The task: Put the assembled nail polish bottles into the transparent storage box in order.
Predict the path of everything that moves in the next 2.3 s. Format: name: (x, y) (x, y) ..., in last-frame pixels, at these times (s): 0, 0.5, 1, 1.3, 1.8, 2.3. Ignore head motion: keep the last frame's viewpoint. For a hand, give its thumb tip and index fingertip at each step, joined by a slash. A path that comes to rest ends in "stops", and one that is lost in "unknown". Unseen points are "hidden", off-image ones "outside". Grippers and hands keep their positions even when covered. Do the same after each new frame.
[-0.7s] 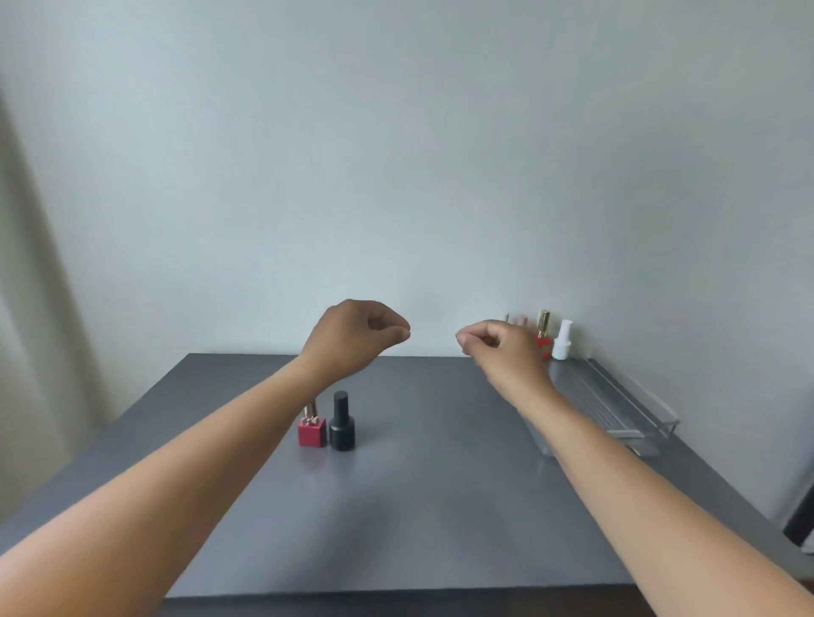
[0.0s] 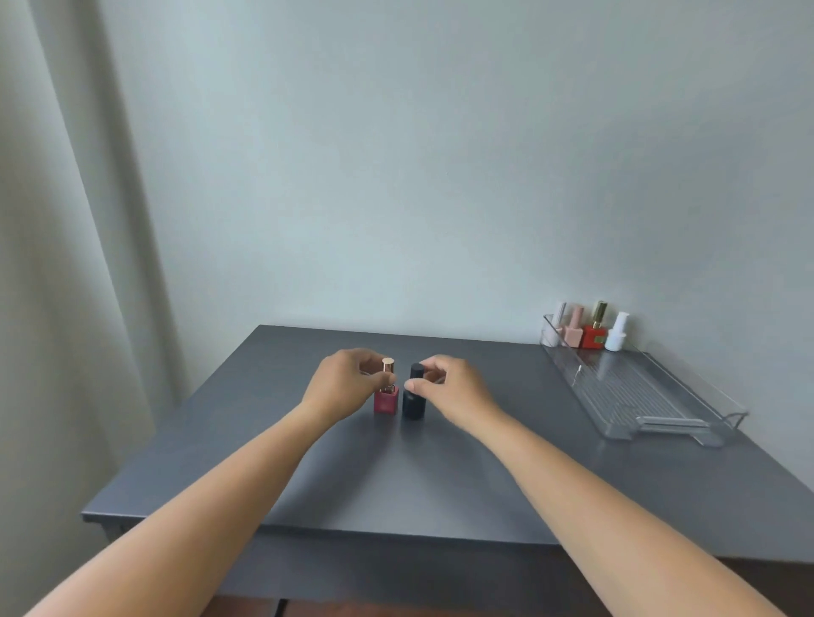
dark red square nail polish bottle with gold cap: (385, 393) (421, 384) (587, 335) (610, 336) stops
black nail polish bottle: (413, 397) (453, 382) (633, 319) (653, 324) (631, 335) (630, 339)
left hand: (391, 377)/(389, 371) (423, 364)/(419, 359) (583, 320)/(575, 312) (607, 331)/(601, 323) (608, 329)/(608, 326) (611, 327)/(605, 320)
right hand: (405, 383)/(412, 375) (449, 364)/(452, 362) (635, 302)/(634, 304) (652, 313)/(658, 311) (628, 327)/(632, 324) (625, 329)/(629, 327)

